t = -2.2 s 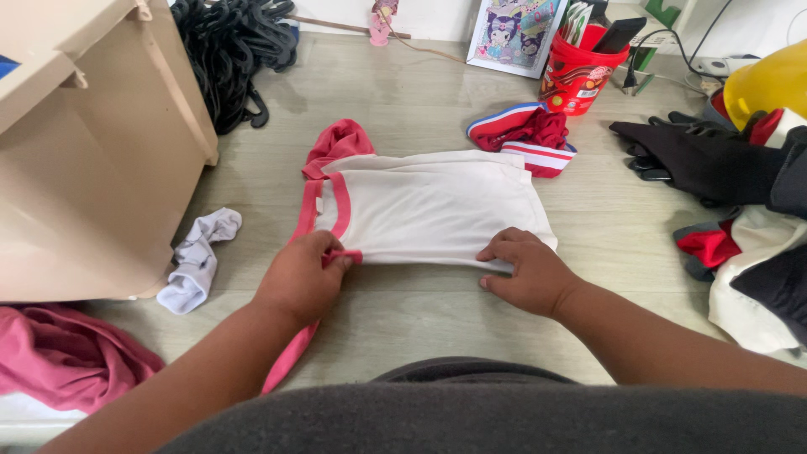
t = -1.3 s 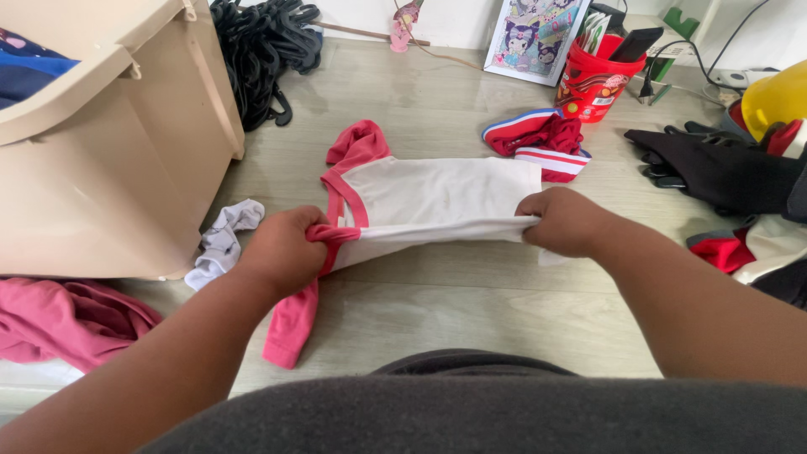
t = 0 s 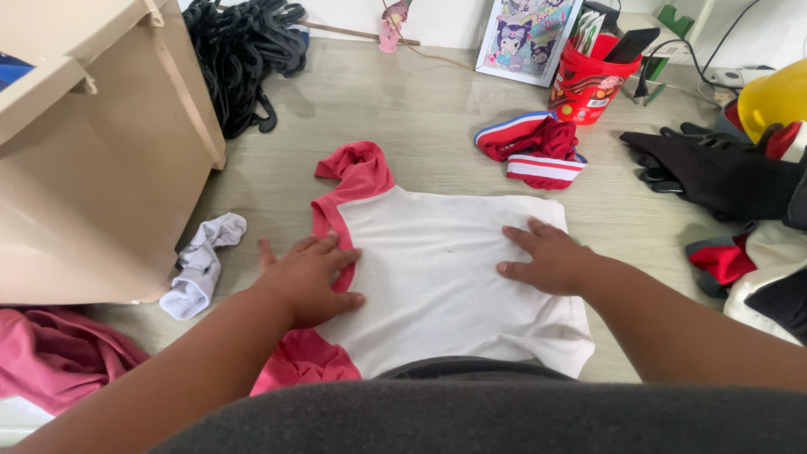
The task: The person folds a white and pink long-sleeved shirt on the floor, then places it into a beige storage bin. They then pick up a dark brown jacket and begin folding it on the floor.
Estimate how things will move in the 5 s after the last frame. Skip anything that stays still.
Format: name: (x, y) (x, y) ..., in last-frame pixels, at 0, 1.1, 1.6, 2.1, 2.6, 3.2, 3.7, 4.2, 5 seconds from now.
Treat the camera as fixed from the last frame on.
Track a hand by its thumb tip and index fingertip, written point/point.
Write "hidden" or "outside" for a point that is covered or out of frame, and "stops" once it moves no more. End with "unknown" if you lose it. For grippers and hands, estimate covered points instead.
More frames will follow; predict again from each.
white and pink long-sleeved shirt: (435, 275) (454, 263) (443, 266) (453, 266) (451, 268) (437, 275) (430, 282) (433, 300) (437, 311)
left hand: (363, 300)/(356, 252) (420, 251)/(410, 215) (421, 252)/(410, 215) (419, 249)/(410, 215) (402, 257)/(394, 217) (374, 277)/(365, 252) (360, 275)/(348, 255) (347, 270)/(333, 257) (436, 206)/(446, 190)
right hand: (498, 269)/(506, 228) (506, 234)/(516, 205) (454, 262)/(459, 225) (494, 243)/(503, 211) (510, 246)/(516, 218) (506, 259)/(507, 241) (517, 271)/(516, 254) (535, 275)/(534, 269) (452, 213)/(431, 200)

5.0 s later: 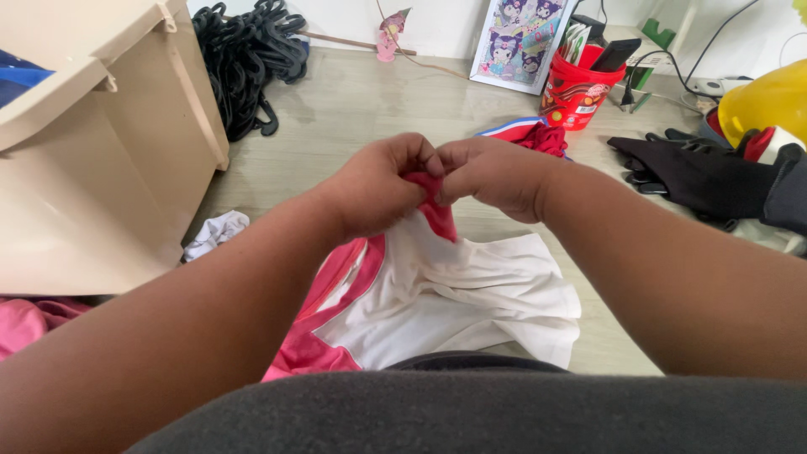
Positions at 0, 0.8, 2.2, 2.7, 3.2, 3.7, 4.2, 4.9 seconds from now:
white and pink long-sleeved shirt: (426, 293) (428, 268) (426, 294) (435, 300) (426, 290) (428, 298) (433, 295) (441, 288)
left hand: (425, 193)/(434, 178) (358, 128)/(376, 132) (361, 200)/(329, 174) (395, 260)/(390, 249) (360, 203)/(358, 208) (383, 248)/(382, 243) (420, 248)/(423, 226) (426, 263)/(420, 231)
right hand: (440, 200)/(420, 189) (483, 178)/(470, 166) (533, 218)/(539, 194) (506, 247)/(503, 241) (493, 191)/(486, 185) (518, 224)/(509, 225) (457, 243)/(451, 221) (473, 254)/(485, 218)

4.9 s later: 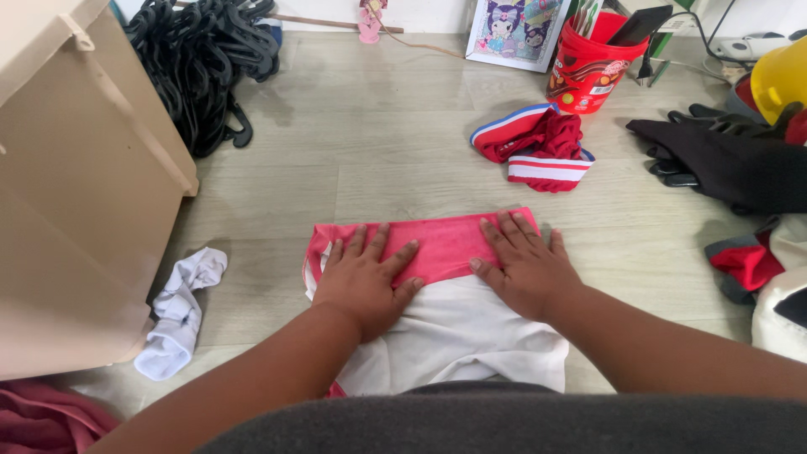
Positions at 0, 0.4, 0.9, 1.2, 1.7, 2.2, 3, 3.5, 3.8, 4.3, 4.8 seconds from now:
white and pink long-sleeved shirt: (439, 305) (434, 307) (430, 305) (435, 304) (430, 310) (410, 315) (382, 299) (379, 286) (384, 287) (377, 272) (371, 268)
left hand: (420, 281)/(414, 242) (398, 275)/(398, 244) (400, 280)/(400, 251) (401, 280)/(400, 251) (391, 281)/(389, 248) (351, 267)/(341, 248) (312, 298)/(296, 255) (316, 323)/(310, 276) (341, 359)/(319, 319) (308, 342)/(299, 302) (318, 319)/(296, 314)
right hand: (474, 265)/(488, 222) (454, 255)/(468, 215) (430, 275)/(444, 222) (461, 261)/(478, 214) (479, 284)/(488, 249) (507, 311)/(512, 296) (500, 257)/(504, 240) (474, 309)/(470, 294) (469, 315)/(467, 278) (477, 320)/(479, 290) (494, 289)/(502, 288)

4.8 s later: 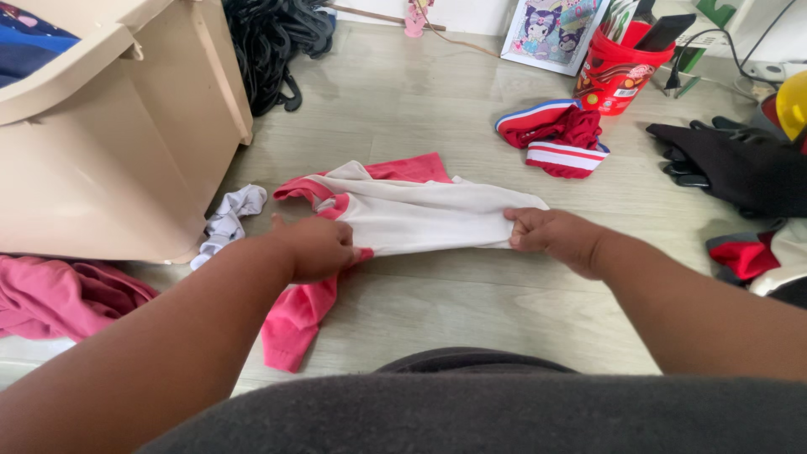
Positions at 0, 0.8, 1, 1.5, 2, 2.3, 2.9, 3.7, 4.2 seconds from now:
white and pink long-sleeved shirt: (410, 217) (421, 228) (429, 232) (433, 230) (427, 230) (432, 228) (433, 224) (434, 228) (429, 231)
left hand: (366, 249)/(346, 250) (389, 242)/(382, 230) (403, 246)/(398, 229) (416, 259)/(404, 218) (420, 256)/(407, 216) (418, 254)/(409, 215) (415, 253)/(405, 212) (413, 255)/(405, 214) (379, 280)/(378, 238)
right hand: (512, 245)/(518, 245) (487, 237)/(504, 242) (495, 240)/(520, 251) (485, 214)/(489, 207) (442, 256)/(441, 216) (468, 248)/(468, 210) (478, 222)/(489, 178) (477, 245)/(483, 206) (495, 245)/(501, 208)

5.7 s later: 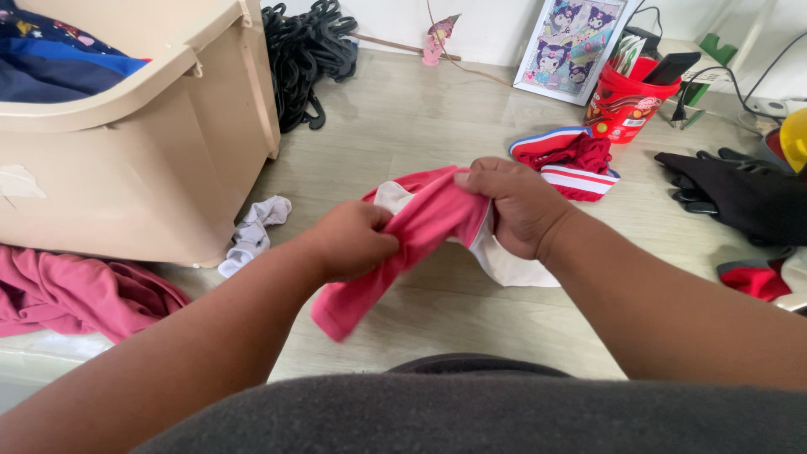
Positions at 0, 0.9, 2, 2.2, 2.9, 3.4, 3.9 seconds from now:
white and pink long-sleeved shirt: (448, 224) (512, 218) (503, 218) (500, 226) (482, 251) (489, 239) (492, 236)
left hand: (397, 246)/(399, 243) (364, 176)/(369, 186) (323, 168)/(329, 178) (316, 169)/(320, 178) (320, 259)/(301, 235) (378, 310)/(377, 267) (368, 296)/(373, 269)
right hand: (467, 180)/(477, 188) (547, 142)/(529, 139) (524, 142)/(507, 145) (505, 165)/(496, 167) (448, 245)/(445, 219) (412, 306)/(397, 267) (411, 293)/(402, 260)

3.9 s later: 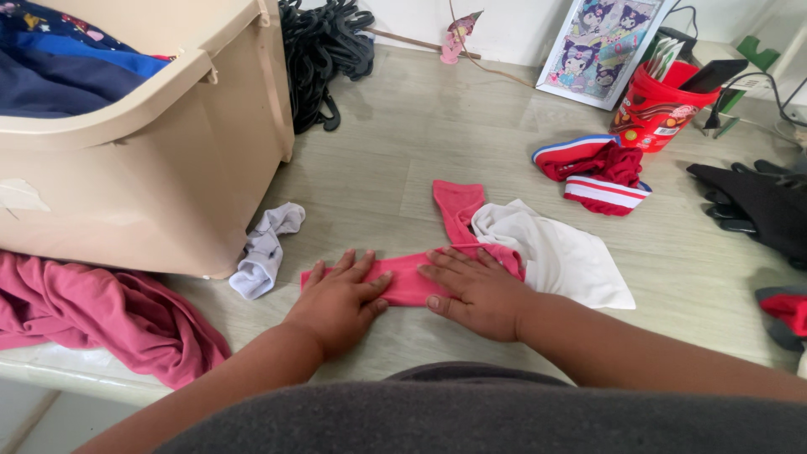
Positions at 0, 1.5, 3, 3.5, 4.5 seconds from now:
white and pink long-sleeved shirt: (517, 250) (456, 309) (171, 300) (157, 245) (188, 225)
left hand: (384, 305)/(390, 276) (428, 286)/(447, 246) (57, 226)/(49, 232) (26, 278)/(27, 260) outside
right hand: (429, 305)/(420, 268) (477, 294)/(474, 278) (143, 229)/(148, 209) (199, 134)/(181, 125) (254, 149)/(228, 140)

